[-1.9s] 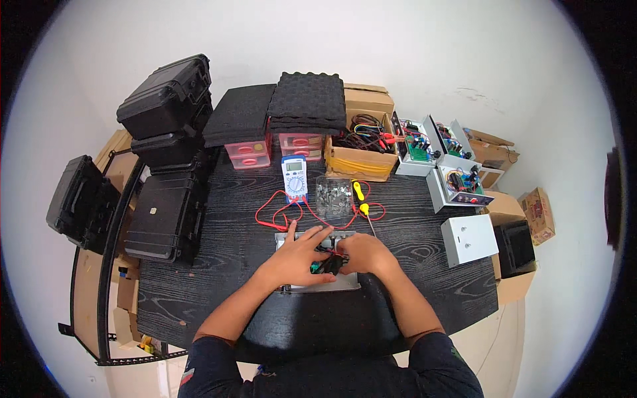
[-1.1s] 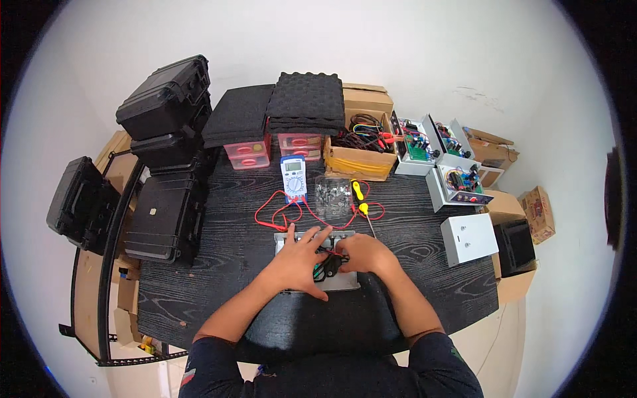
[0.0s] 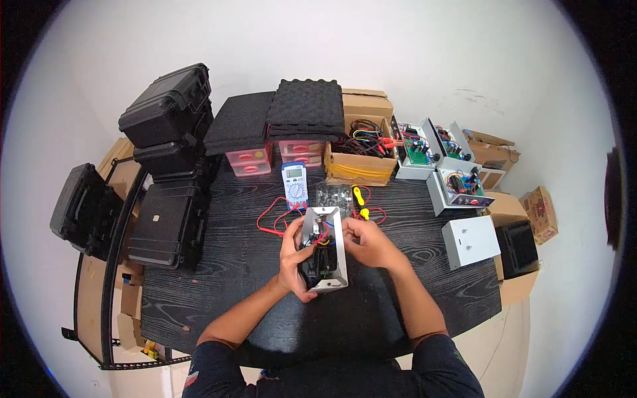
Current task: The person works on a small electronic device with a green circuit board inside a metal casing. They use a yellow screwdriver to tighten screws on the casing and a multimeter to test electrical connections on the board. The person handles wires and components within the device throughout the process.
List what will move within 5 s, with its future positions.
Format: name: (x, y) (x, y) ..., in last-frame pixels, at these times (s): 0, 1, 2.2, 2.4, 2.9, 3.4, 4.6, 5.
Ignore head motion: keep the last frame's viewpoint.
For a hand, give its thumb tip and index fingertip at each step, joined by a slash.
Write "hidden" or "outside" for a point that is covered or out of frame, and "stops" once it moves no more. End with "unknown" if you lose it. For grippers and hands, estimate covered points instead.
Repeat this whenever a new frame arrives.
left hand: (319, 297)/(320, 247) (303, 281)/(305, 221) (297, 274)/(321, 237) stops
right hand: (338, 240)/(339, 237) (331, 238)/(332, 235) (322, 206)/(321, 203) (325, 202)/(325, 199) (329, 240)/(333, 238) (330, 238)/(333, 236) (329, 239)/(328, 231) (331, 237)/(333, 227)

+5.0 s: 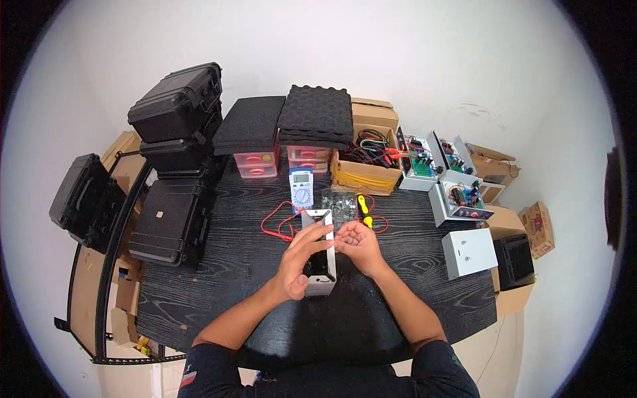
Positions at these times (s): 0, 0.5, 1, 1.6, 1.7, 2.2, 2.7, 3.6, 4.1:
metal device casing with green circuit board: (318, 253) (319, 253) (319, 253) (319, 253) (319, 253) (319, 253) (320, 253) (345, 250) (330, 269)
right hand: (335, 243)/(337, 233) (334, 244)/(331, 238) (336, 240)/(332, 238) (335, 245)/(335, 242) (336, 247)/(335, 243) (336, 250)/(337, 244) (337, 248)/(337, 240) (351, 238)/(341, 232) (365, 224)/(372, 213)

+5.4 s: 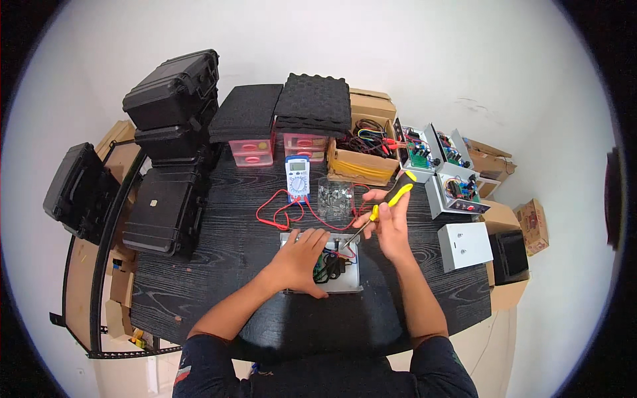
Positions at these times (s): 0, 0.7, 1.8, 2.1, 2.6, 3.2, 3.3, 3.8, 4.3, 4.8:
yellow and black screwdriver: (382, 207) (368, 217) (350, 220) (341, 228) stops
right hand: (374, 206)/(395, 178) (356, 222)/(391, 193) (340, 229)/(372, 193) (337, 238)/(352, 203) (337, 237)/(346, 206) (340, 237)/(347, 210) (343, 234)/(348, 209) (338, 240)/(346, 205) (344, 237)/(349, 206) (342, 240)/(345, 212)

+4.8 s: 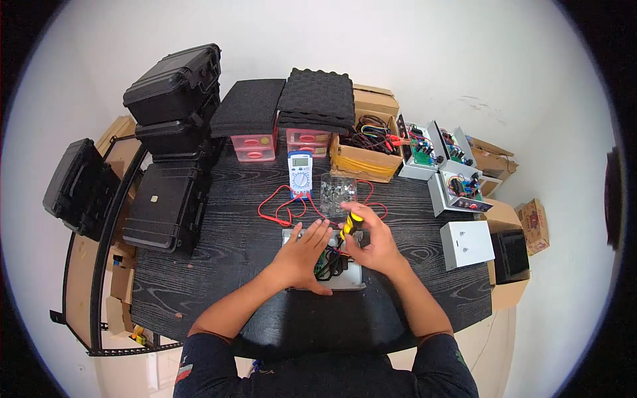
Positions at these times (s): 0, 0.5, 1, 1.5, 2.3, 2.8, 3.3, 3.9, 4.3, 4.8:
yellow and black screwdriver: (348, 228) (348, 229) (351, 228) (363, 245) (353, 257) (346, 255) (380, 197) (375, 201) stops
right hand: (345, 236)/(349, 209) (346, 237)/(350, 208) (345, 235)/(353, 207) (351, 253)/(366, 223) (341, 270)/(349, 240) (344, 268)/(348, 233) (376, 196)/(388, 169) (368, 201)/(371, 192) (361, 242)/(356, 235) (361, 298)/(352, 288)

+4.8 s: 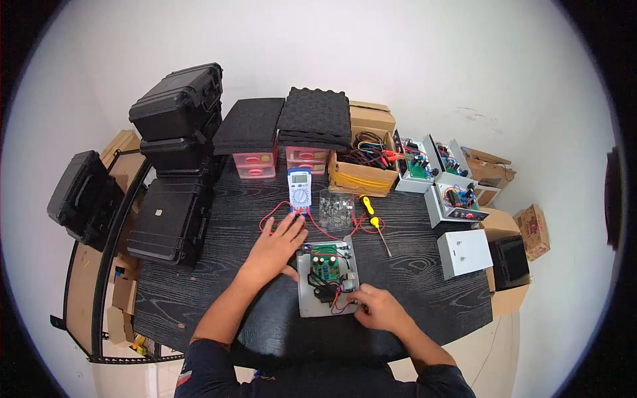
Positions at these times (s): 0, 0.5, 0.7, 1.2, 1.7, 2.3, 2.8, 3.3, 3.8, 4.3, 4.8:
metal device casing with green circuit board: (327, 279) (316, 283) (313, 284) (316, 271) stops
yellow and black screwdriver: (373, 219) (373, 219) (373, 219) (373, 219) (379, 205) (392, 221) stops
red multimeter probe with lead: (279, 235) (279, 235) (279, 235) (279, 235) (279, 235) (279, 235) (279, 235) (279, 235) (279, 235) (267, 241) (252, 194)
red multimeter probe with lead: (355, 223) (355, 223) (355, 223) (355, 223) (355, 223) (355, 223) (362, 209) (374, 227) (374, 253) stops
left hand: (293, 277)/(304, 231) (289, 274)/(293, 255) (293, 265)/(310, 247) (310, 248)/(324, 237) (291, 212)/(293, 200) (297, 198)/(303, 190) (296, 201)/(303, 194) (298, 200)/(301, 190) (277, 227)/(272, 221) (268, 226)/(261, 220) (249, 188)/(247, 193)
right hand: (360, 308)/(351, 299) (354, 309)/(346, 292) (351, 307)/(342, 280) (361, 237)/(364, 225) (379, 216)/(376, 210) (366, 217)/(370, 214) (361, 216)/(366, 216) (362, 244)/(366, 244) (361, 256)/(362, 253) (357, 258)/(359, 256) (356, 259)/(358, 256)

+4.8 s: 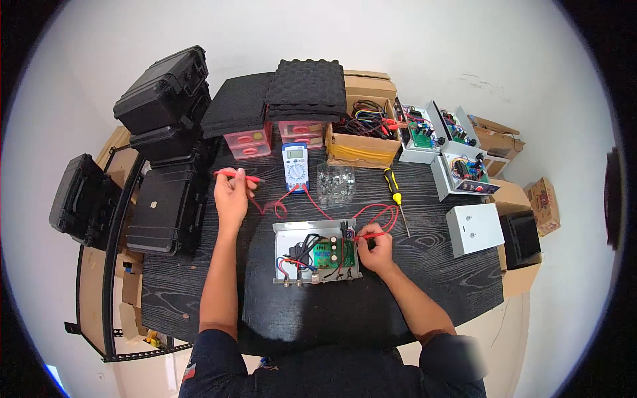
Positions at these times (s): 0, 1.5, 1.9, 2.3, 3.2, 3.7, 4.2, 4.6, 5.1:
red multimeter probe with lead: (239, 176) (313, 232) (313, 232) (312, 233) (296, 164) (297, 165) (294, 187) (291, 225) (311, 224)
left hand: (241, 170)/(240, 174) (319, 241)/(321, 234) (319, 240)/(321, 234) (320, 240)/(321, 234) (301, 176)/(289, 168) (298, 176)/(293, 164) (296, 186)/(301, 182) (293, 202)/(294, 213) (320, 231)/(315, 224)

